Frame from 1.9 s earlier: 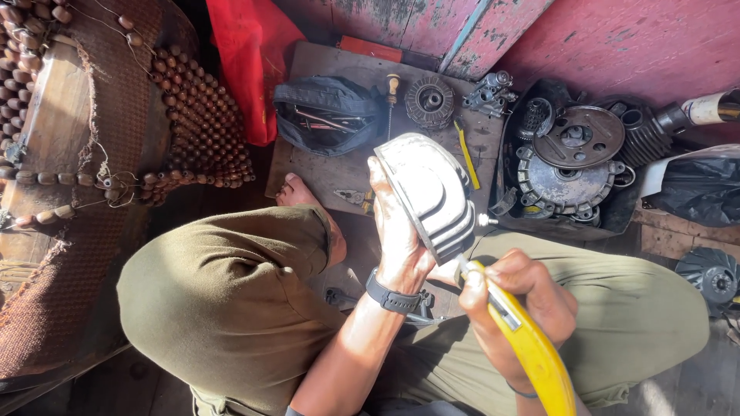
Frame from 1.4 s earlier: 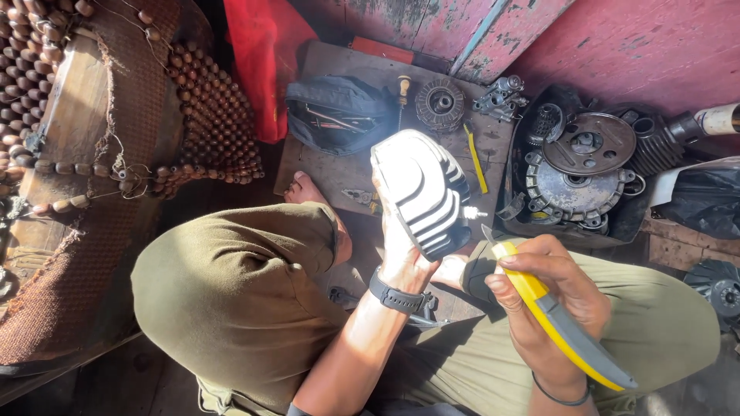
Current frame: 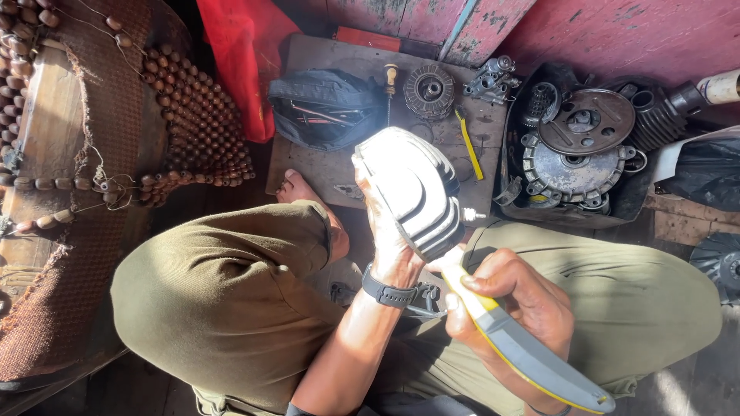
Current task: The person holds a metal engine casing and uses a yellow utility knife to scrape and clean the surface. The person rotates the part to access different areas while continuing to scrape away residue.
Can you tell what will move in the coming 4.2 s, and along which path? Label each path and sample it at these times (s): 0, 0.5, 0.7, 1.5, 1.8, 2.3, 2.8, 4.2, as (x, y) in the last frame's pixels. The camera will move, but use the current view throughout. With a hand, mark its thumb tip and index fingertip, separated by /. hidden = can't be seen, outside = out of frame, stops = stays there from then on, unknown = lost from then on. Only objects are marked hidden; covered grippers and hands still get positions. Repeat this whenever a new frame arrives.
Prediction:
finned metal engine casing: (409, 190) (406, 202) (408, 206) (421, 211) (425, 212) (434, 199) (442, 196) (451, 194)
yellow and gray utility knife: (517, 343) (504, 352) (503, 358) (506, 358) (508, 364) (519, 345) (529, 327) (540, 297)
left hand: (359, 166)/(408, 152) (364, 160)/(411, 150) (372, 148)/(414, 141) (360, 158)/(389, 156) (384, 141)/(424, 140) (387, 152)/(429, 153) (392, 154)/(437, 162) (403, 158)/(439, 158)
right hand: (448, 296)/(472, 298) (443, 306)/(468, 310) (440, 308)/(467, 316) (443, 308)/(467, 312) (442, 327)/(463, 326) (447, 312)/(466, 307) (460, 299)/(480, 298) (471, 268)/(493, 271)

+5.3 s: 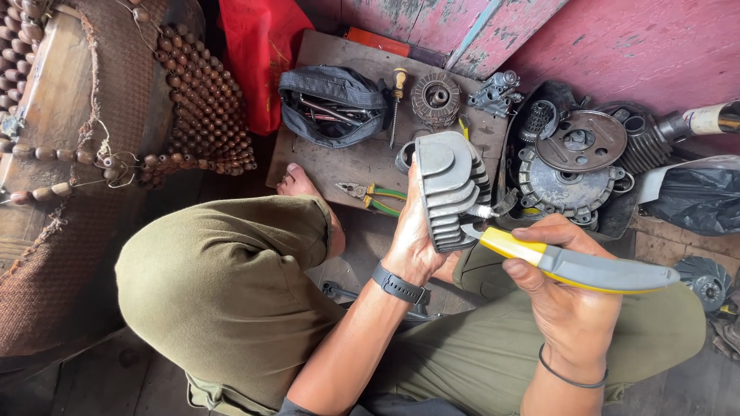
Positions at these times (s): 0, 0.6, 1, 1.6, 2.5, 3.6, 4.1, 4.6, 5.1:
finned metal engine casing: (450, 190) (462, 194) stops
yellow and gray utility knife: (570, 266) (577, 250) (578, 246) (574, 243) (577, 244) (575, 245) (569, 249) (568, 251) (576, 253)
right hand: (512, 262)/(520, 236) (526, 240)/(524, 241) (522, 230)/(527, 236) (526, 230)/(524, 235) (536, 232)/(531, 239) (525, 233)/(525, 238) (517, 235)/(520, 236) (512, 234)/(520, 235) (519, 233)/(523, 235)

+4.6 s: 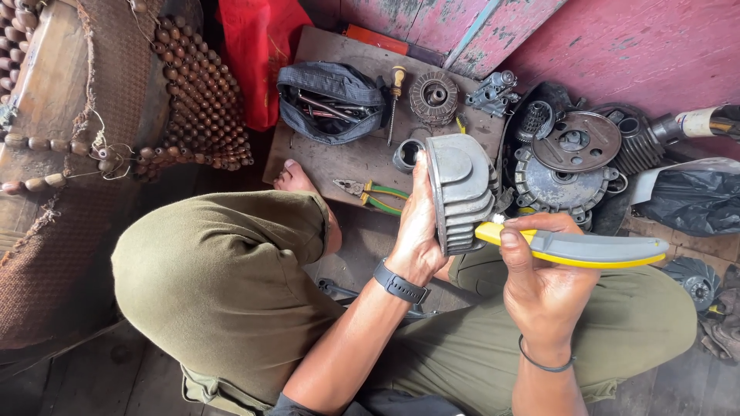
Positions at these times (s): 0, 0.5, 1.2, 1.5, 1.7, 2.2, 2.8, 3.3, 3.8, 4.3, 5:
finned metal engine casing: (460, 193) (460, 192) (470, 197) (472, 200) (467, 200) (466, 173) (469, 179) (484, 188) stops
yellow and gray utility knife: (564, 246) (572, 247) (611, 261) (604, 258) (619, 253) (597, 256) (584, 257) (590, 258) stops
left hand: (421, 154)/(452, 163) (420, 154)/(455, 161) (432, 152)/(468, 168) (436, 154)/(470, 172) (433, 157)/(471, 171) (433, 156)/(472, 170) (439, 158)/(482, 172) (450, 162)/(464, 165) (451, 166)/(465, 161) (452, 165)/(466, 164) (453, 167)/(475, 165)
right hand: (509, 229)/(517, 230) (516, 228)/(520, 230) (563, 241)/(565, 238) (553, 234)/(556, 234) (581, 236)/(576, 231) (563, 245)/(561, 233) (545, 254)/(558, 237) (553, 243)/(563, 247) (553, 245)/(562, 250) (545, 245)/(562, 247) (556, 241)/(568, 250)

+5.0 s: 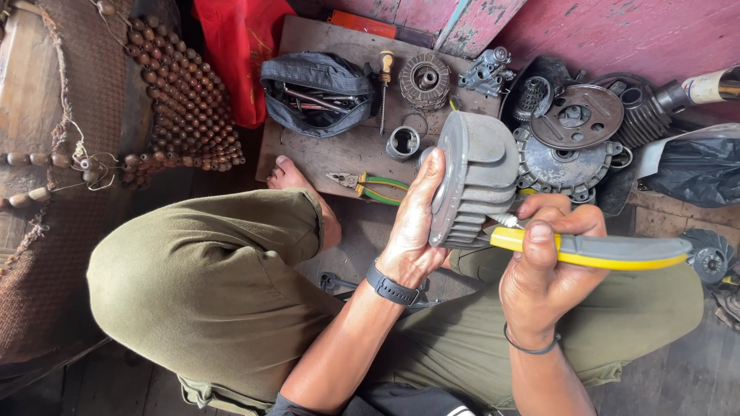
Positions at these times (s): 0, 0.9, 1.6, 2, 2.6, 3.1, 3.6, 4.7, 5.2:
finned metal engine casing: (474, 178) (473, 176) (473, 176) (471, 175) (467, 175) (460, 171) (457, 172) (468, 176) (464, 174)
left hand: (438, 154)/(462, 150) (439, 152)/(465, 151) (437, 153)/(465, 147) (434, 152)/(453, 138) (439, 145)/(443, 134) (429, 144)/(434, 131) (419, 143)/(423, 128) (434, 150)/(444, 140) (429, 151)/(436, 143)
right hand: (542, 228)/(557, 236) (540, 223)/(549, 232) (533, 221)/(552, 234) (529, 220)/(548, 235) (520, 220)/(537, 237) (523, 233)/(533, 243) (517, 226)/(536, 234) (531, 226)/(547, 243) (523, 226)/(541, 243)

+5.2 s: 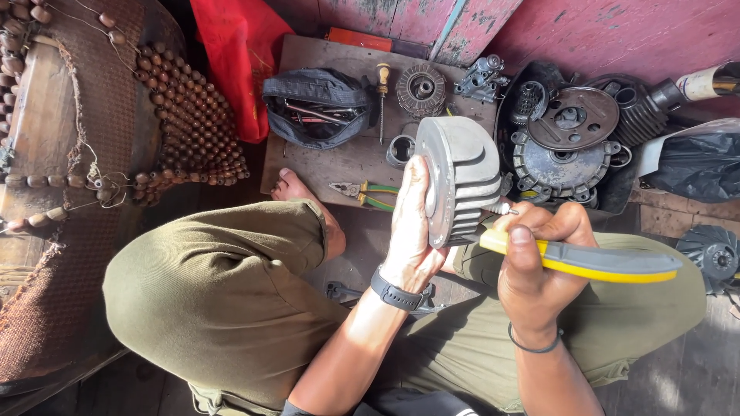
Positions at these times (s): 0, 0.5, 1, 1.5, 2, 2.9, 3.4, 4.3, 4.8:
finned metal engine casing: (459, 179) (437, 178) (422, 179) (418, 181) (413, 181) (417, 187) (425, 185) (458, 180) (460, 184)
yellow and gray utility knife: (572, 259) (560, 296) (550, 318) (538, 323) (558, 323) (529, 333) (563, 306) (591, 265) (581, 259)
left hand: (424, 158)/(431, 151) (391, 167)/(411, 142) (372, 173)/(394, 145) (370, 173)/(406, 144) (366, 170)/(420, 149) (367, 176)/(415, 152) (370, 175)/(389, 146) (422, 160)/(470, 160) (425, 163)/(462, 157)
right hand: (516, 227)/(535, 243) (503, 254)/(533, 267) (495, 265)/(527, 277) (487, 270)/(518, 287) (506, 278)/(539, 288) (469, 285)/(503, 294) (499, 257)/(532, 275) (544, 262)/(548, 237) (530, 257)/(540, 239)

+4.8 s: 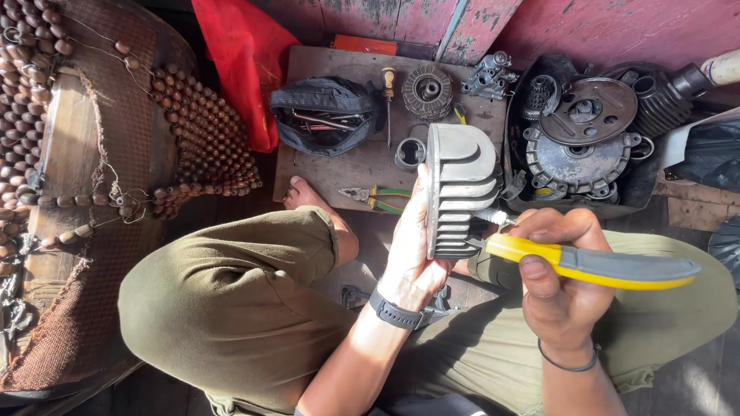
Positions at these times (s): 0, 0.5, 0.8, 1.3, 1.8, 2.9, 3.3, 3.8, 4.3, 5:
finned metal engine casing: (462, 188) (464, 189) (465, 189) (461, 188) (459, 187) (436, 185) (427, 186) (434, 191) (436, 193) (440, 196)
yellow and gray utility knife: (584, 263) (578, 257) (578, 254) (570, 250) (568, 254) (596, 271) (610, 270) (571, 321) (551, 324) (551, 327)
left hand: (427, 169)/(464, 160) (427, 172)/(448, 154) (429, 170)/(452, 154) (425, 171)/(445, 157) (422, 168)/(440, 153) (394, 169)/(431, 153) (382, 174)/(415, 150) (385, 178)/(404, 153) (385, 180)/(403, 154) (392, 181)/(407, 157)
right hand: (530, 263)/(543, 243) (522, 246)/(538, 240) (521, 244)/(535, 238) (513, 235)/(531, 237) (515, 243)/(531, 240) (552, 268)/(549, 251) (553, 262)/(564, 242) (517, 295)/(553, 280) (500, 296)/(530, 277) (505, 291)/(540, 291)

